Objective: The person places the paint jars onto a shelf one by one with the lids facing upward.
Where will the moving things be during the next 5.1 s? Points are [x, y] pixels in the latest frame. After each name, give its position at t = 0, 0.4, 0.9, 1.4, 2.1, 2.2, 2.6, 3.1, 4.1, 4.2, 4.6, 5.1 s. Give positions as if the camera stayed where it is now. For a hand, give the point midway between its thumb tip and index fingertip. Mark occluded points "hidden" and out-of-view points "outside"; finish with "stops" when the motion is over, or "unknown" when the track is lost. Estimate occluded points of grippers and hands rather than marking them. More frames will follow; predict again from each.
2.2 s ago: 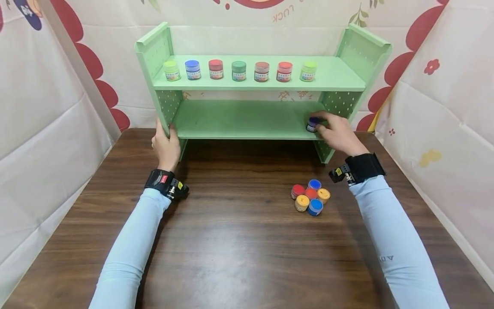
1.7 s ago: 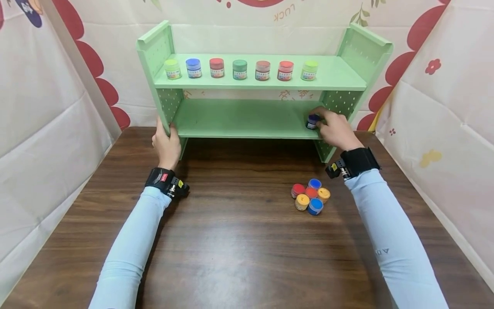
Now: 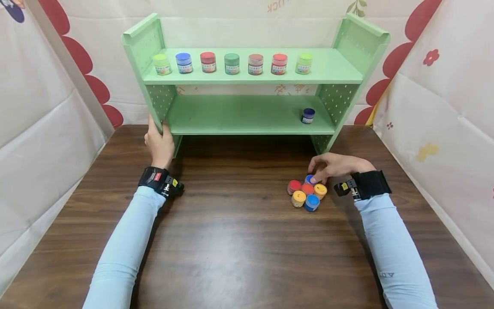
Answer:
royal blue paint jar: [310, 180] [308, 172] [307, 171] [307, 171] [307, 170] [308, 170] [308, 167] [306, 162] [297, 113] [295, 112] [293, 114] [291, 116]
right hand: [318, 177] [317, 169] [314, 169] [314, 171] [313, 170] [313, 169] [314, 166] [313, 161] [304, 112] [302, 112] [299, 112] [298, 113]

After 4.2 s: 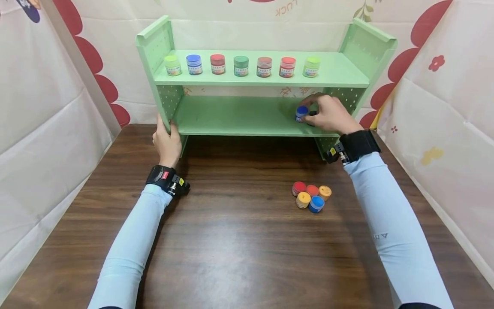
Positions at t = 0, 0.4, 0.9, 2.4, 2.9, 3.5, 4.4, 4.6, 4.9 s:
yellow-orange paint jar: [325, 193] [325, 193] [325, 193] [325, 193] [325, 193] [324, 189] [317, 173] stops
right hand: [308, 114] [305, 114] [303, 115] [319, 170] [328, 181] [331, 181] [324, 167] [322, 169] [322, 172]

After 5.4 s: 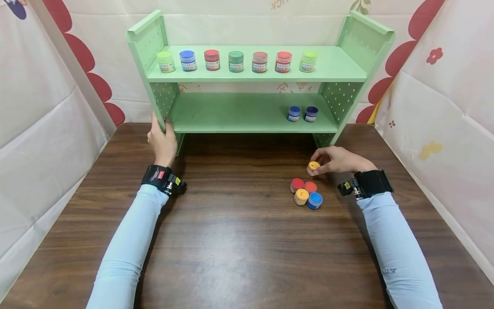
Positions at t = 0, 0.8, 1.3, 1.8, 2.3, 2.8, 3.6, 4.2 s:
yellow-orange paint jar: [313, 168] [313, 167] [313, 166] [313, 166] [309, 154] [300, 139] [276, 111] [276, 112]
right hand: [320, 168] [318, 167] [320, 163] [319, 161] [316, 154] [309, 137] [281, 112] [281, 112]

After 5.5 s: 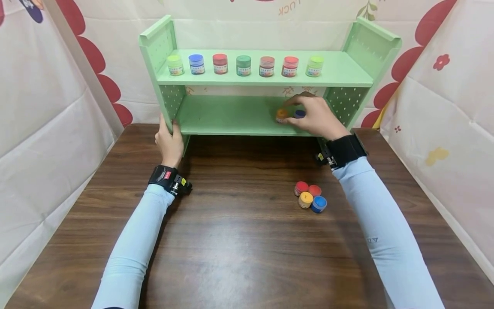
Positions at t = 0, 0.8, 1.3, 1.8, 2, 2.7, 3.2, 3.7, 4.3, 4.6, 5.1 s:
crimson paint jar: [301, 188] [301, 188] [301, 188] [301, 188] [301, 188] [301, 176] [301, 173] [302, 171] stops
right hand: [293, 114] [307, 145] [310, 169] [308, 186] [309, 187] [308, 173] [308, 168] [309, 169] [307, 170] [309, 169] [309, 166]

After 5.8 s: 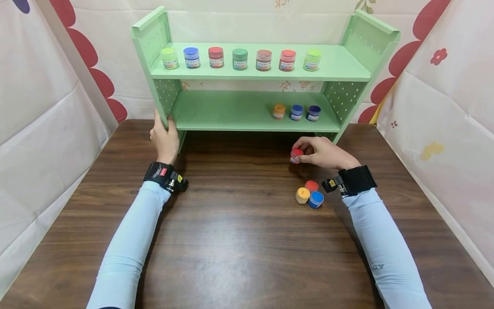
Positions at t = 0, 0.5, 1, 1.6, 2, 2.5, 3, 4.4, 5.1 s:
crimson paint jar: [296, 156] [291, 143] [266, 119] [263, 111] stops
orange-red paint jar: [311, 187] [311, 187] [311, 187] [311, 187] [311, 187] [311, 187] [311, 187] [311, 186] [308, 171]
right hand: [304, 154] [298, 141] [271, 117] [267, 110] [266, 109] [267, 108] [282, 118] [317, 179] [315, 164]

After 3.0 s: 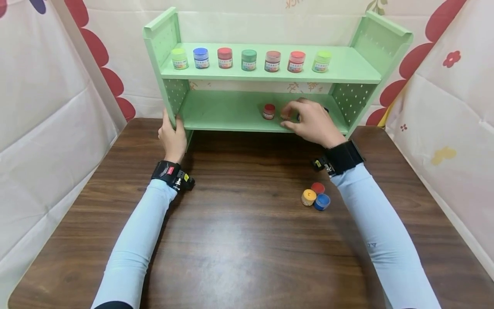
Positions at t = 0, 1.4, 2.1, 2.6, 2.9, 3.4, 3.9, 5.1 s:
orange-red paint jar: [317, 189] [317, 188] [314, 173] [314, 173] [314, 173] [314, 173] [313, 173] [314, 168]
right hand: [290, 120] [323, 181] [321, 166] [318, 174] [319, 175] [319, 175] [318, 174] [321, 166]

